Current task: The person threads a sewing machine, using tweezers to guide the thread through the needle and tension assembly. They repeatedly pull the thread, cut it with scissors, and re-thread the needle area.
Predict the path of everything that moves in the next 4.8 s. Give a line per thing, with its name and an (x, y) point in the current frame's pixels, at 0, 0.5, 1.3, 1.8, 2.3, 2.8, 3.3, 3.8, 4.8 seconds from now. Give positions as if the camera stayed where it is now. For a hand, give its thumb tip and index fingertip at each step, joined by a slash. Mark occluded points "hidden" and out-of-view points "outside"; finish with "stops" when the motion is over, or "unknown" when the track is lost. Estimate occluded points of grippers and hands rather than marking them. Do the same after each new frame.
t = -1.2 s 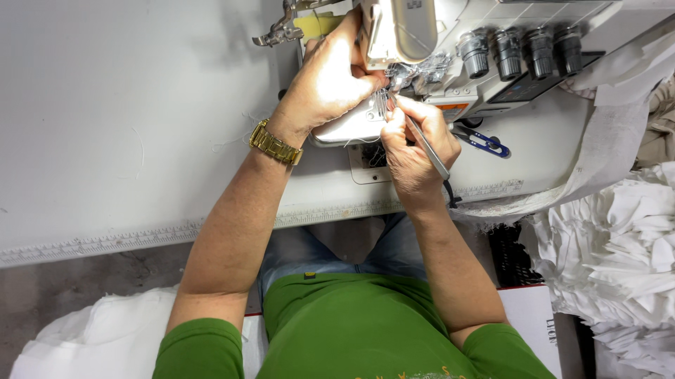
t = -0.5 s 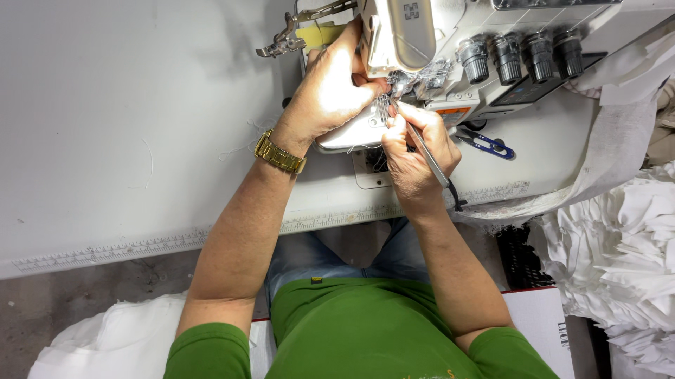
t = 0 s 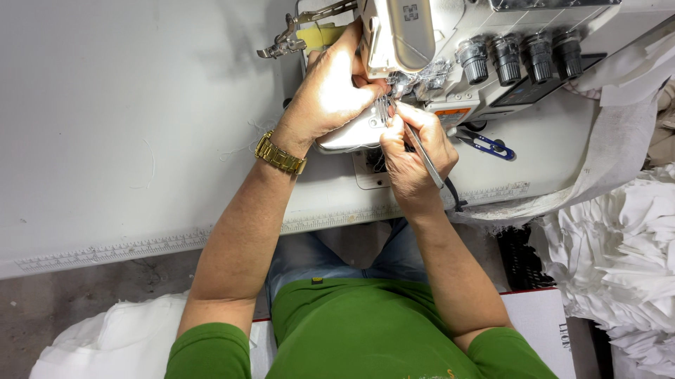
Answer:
metal tweezers: (421, 151) (420, 153) (421, 147) (421, 146) (424, 148) (424, 154) (431, 152) (475, 173) hidden
white sewing thread: (383, 102) (380, 105) (378, 118) (378, 117) (379, 114) (363, 99) (374, 105) (374, 105) hidden
left hand: (381, 89)/(375, 44) (380, 90)/(375, 44) (375, 86)/(371, 50) (376, 84)/(372, 51) (375, 84)/(366, 59) (343, 62)/(342, 44) (265, 49)/(284, 18) (340, 72)/(330, 69) (283, 28)/(277, 17)
right hand: (400, 118)/(402, 109) (400, 119)/(401, 111) (400, 118)/(404, 109) (400, 119)/(404, 109) (400, 119)/(404, 108) (399, 119)/(401, 113) (404, 122)/(406, 116) (448, 147)/(454, 139) (431, 70)/(465, 89)

